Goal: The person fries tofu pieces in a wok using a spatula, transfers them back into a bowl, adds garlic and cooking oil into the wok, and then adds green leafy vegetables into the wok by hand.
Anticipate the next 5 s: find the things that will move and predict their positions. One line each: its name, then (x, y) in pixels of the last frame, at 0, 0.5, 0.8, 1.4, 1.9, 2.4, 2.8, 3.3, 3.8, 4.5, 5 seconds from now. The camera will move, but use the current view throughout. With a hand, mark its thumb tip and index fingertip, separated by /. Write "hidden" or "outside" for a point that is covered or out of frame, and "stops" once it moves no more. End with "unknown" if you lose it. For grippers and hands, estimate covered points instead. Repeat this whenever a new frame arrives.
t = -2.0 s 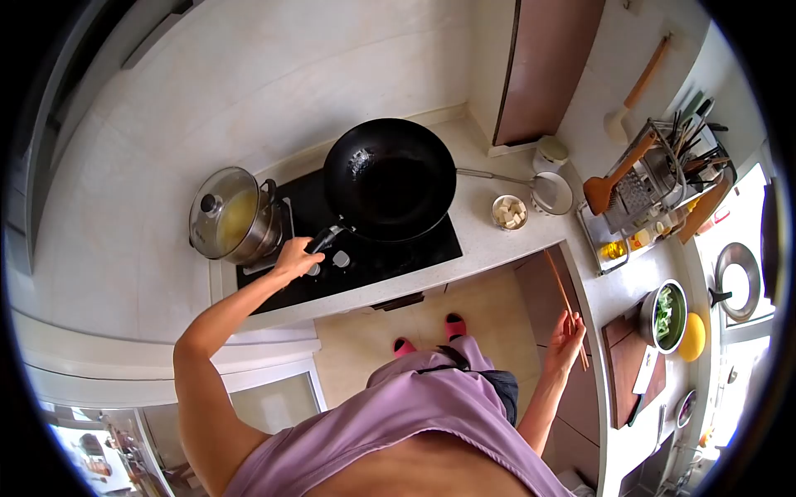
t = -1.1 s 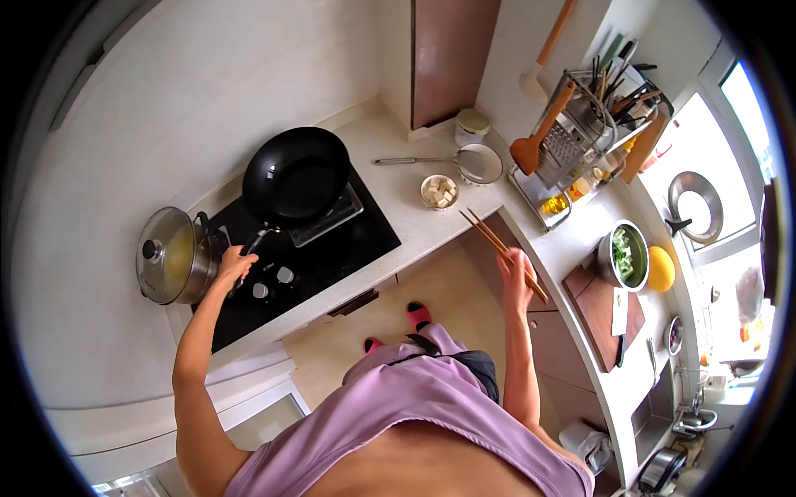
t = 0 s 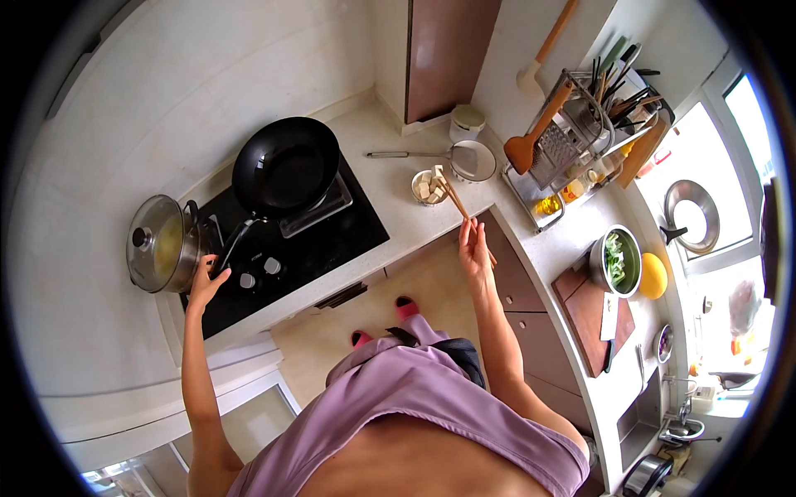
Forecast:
pair of wooden chopsticks: (465, 217) (385, 175) (336, 171) (315, 181) (323, 168) (346, 169) (408, 167) (482, 203) (499, 194) (402, 173) (353, 171)
small patterned bowl: (429, 188) (429, 188) (429, 188) (429, 188) (429, 188) (429, 188) (429, 188) (431, 184) (417, 178) (312, 163) (299, 165)
single tofu cube: (438, 170) (330, 154) (305, 173) (307, 185) (308, 186) (308, 186) (308, 186) (308, 186) (308, 186) hidden hidden
batch of tofu cubes: (428, 189) (428, 189) (428, 189) (428, 189) (428, 189) (428, 189) (428, 189) (430, 188) (418, 183) (313, 171) (307, 176)
left hand: (228, 271)/(216, 257) (228, 272)/(218, 258) (228, 273)/(220, 257) (128, 289)/(125, 277) unknown
right hand: (483, 224)/(474, 220) (411, 167)/(401, 169) (336, 156)/(334, 162) (310, 168)/(313, 173) (362, 149)/(349, 156) (385, 154)/(371, 158) (442, 163)/(428, 168) (491, 203)/(483, 206) (522, 200)/(508, 200) (405, 171)/(394, 175) (339, 172)/(338, 172)

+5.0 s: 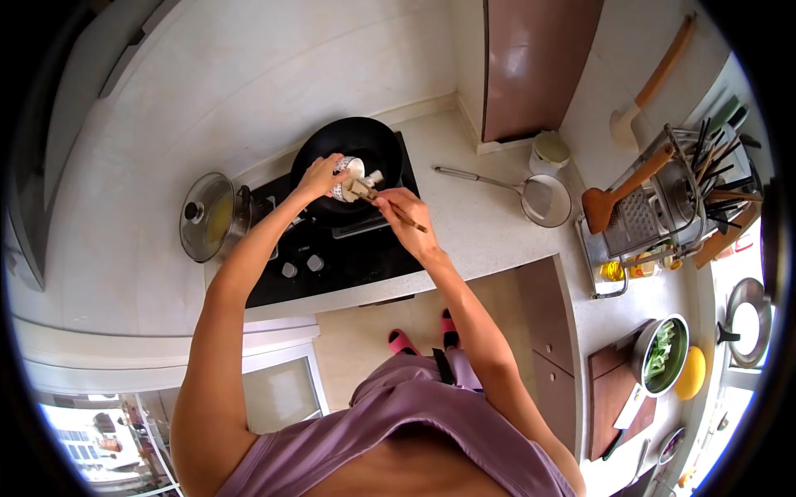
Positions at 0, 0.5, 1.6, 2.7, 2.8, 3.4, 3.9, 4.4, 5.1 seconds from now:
pair of wooden chopsticks: (392, 207) (387, 208) (444, 197) (513, 230) (512, 234) (499, 226) (487, 219) stops
small patterned bowl: (347, 179) (344, 178) (324, 166) (510, 232) stops
metal spatula: (496, 181) (496, 181) (496, 181) (496, 181) (496, 181) (498, 173) (505, 236) (410, 306) (353, 191)
left hand: (349, 172)/(341, 155) (345, 171)/(335, 155) (311, 156)/(312, 159) (481, 314)/(489, 308) (444, 335)/(454, 331) (351, 403)/(351, 393) (401, 318)/(439, 313) (400, 412)/(402, 392) (303, 422)/(301, 415)
right hand: (382, 201)/(382, 199) (373, 202)/(373, 199) (466, 192)/(451, 189) (512, 247)/(511, 242) (511, 242)/(510, 238) (461, 161)/(462, 158) (478, 286)/(458, 273) (385, 381)/(387, 360) (372, 200)/(385, 196)

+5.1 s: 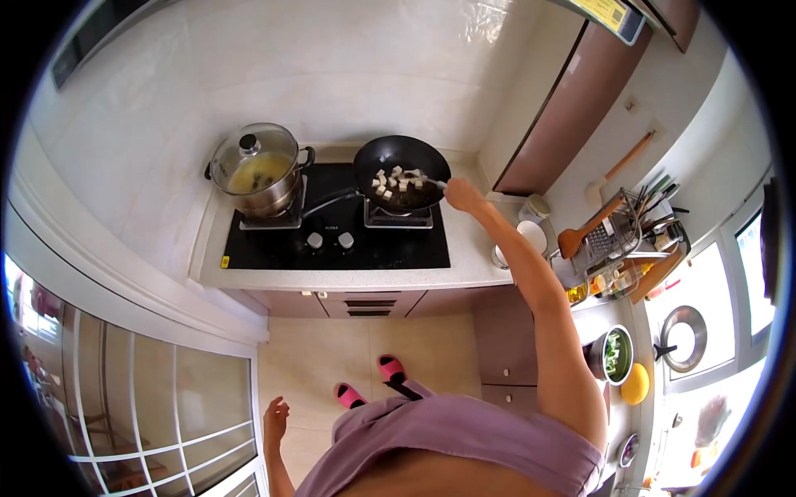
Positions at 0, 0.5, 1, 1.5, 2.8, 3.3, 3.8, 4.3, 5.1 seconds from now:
metal spatula: (432, 181) (420, 183) (424, 204) (407, 171) (450, 190) (427, 165) (443, 203) (413, 169) (426, 163)
batch of tofu cubes: (397, 183) (398, 186) (399, 188) (393, 178) (409, 193) (398, 181) (396, 191) (393, 175) (393, 179)
left hand: (285, 405)/(281, 398) (340, 413)/(336, 406) (325, 408)/(321, 400) (335, 424)/(329, 417) (334, 416)/(331, 409) (337, 424)/(333, 417) (336, 416)/(332, 409) (334, 425)/(329, 419) (336, 424)/(331, 419)
right hand: (446, 191)/(452, 193) (434, 195)/(435, 194) (439, 209)/(435, 202) (415, 180)/(416, 177) (473, 189)/(467, 183) (442, 176)/(442, 173) (467, 208)/(461, 201) (427, 180)/(425, 170) (444, 181)/(442, 169)

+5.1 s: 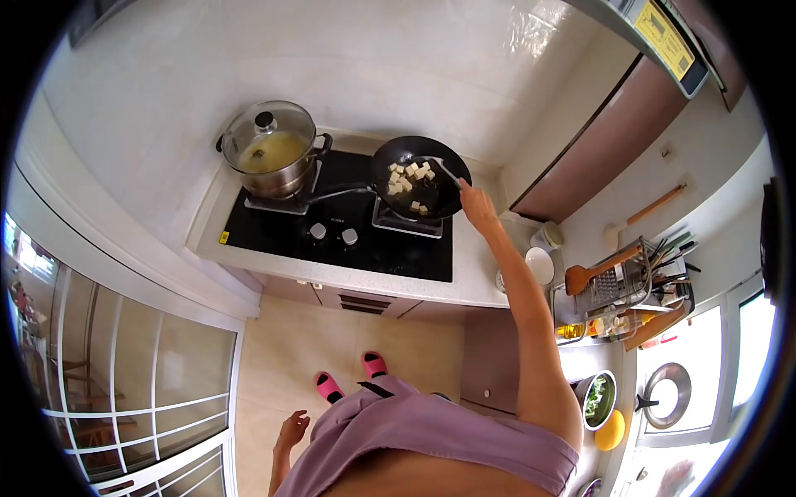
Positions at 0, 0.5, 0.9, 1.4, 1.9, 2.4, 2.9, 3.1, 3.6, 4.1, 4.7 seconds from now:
metal spatula: (446, 171) (464, 199) (426, 200) (429, 174) (461, 209) (440, 176) (447, 219) (424, 200) (435, 191) (448, 198) (454, 192)
batch of tofu cubes: (409, 180) (405, 189) (402, 178) (407, 176) (415, 192) (408, 182) (407, 193) (402, 179) (410, 193) stops
right hand: (462, 195)/(462, 182) (492, 211)/(487, 199) (445, 224)/(443, 207) (443, 190)/(442, 177) (487, 221)/(480, 208) (451, 190)/(450, 180) (468, 234)/(463, 221) (439, 226)/(439, 212) (452, 206)/(449, 193) (467, 222)/(464, 206) (478, 210)/(473, 198)

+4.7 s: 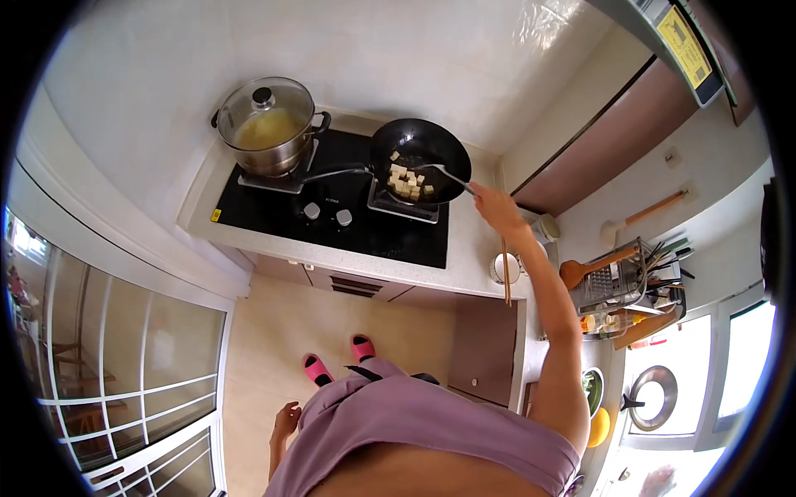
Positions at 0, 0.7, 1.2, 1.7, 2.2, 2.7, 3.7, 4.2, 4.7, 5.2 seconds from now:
metal spatula: (454, 178) (432, 163) (467, 197) (441, 167) (430, 202) (427, 165) (432, 161) (463, 191) (438, 166) (444, 197)
batch of tofu cubes: (407, 181) (405, 157) (417, 182) (406, 166) (407, 177) (411, 165) (407, 157) (414, 176) (409, 170) (407, 171)
left hand: (300, 409)/(296, 404) (292, 415)/(290, 410) (294, 409)/(292, 403) (294, 413)/(293, 409) (295, 409)/(292, 405) (294, 418)/(293, 414) (296, 421)/(295, 417) (297, 419)/(296, 415) (291, 404)/(288, 398) (294, 213)/(298, 200)
right hand: (478, 197)/(473, 185) (439, 180)/(441, 165) (494, 211)/(486, 198) (454, 180)/(454, 170) (450, 227)/(449, 212) (442, 182)/(439, 165) (444, 176)/(444, 162) (488, 208)/(481, 194) (451, 181)/(451, 170) (473, 209)/(474, 207)

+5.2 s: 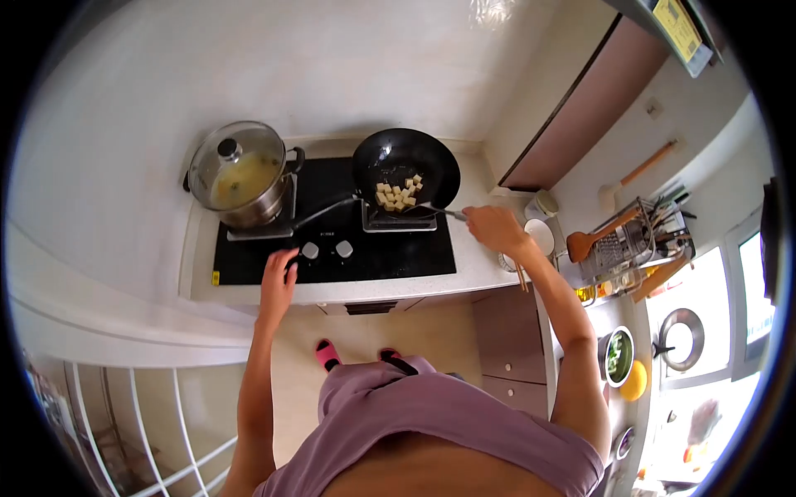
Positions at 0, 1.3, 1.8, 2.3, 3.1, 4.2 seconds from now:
metal spatula: (443, 211) (415, 193) (411, 166) (452, 203) (433, 185) (427, 186)
batch of tofu cubes: (398, 194) (391, 174) (389, 172) (400, 184) (386, 182) (395, 187)
left hand: (296, 267)/(296, 253) (322, 238)/(310, 228) (321, 236)/(308, 226) (322, 236)/(310, 222) (323, 237)/(309, 227) (316, 237)/(307, 227)
right hand: (474, 216)/(474, 214) (440, 219)/(434, 198) (430, 185)/(424, 167) (484, 221)/(473, 204) (460, 203)/(457, 196) (451, 215)/(446, 193)

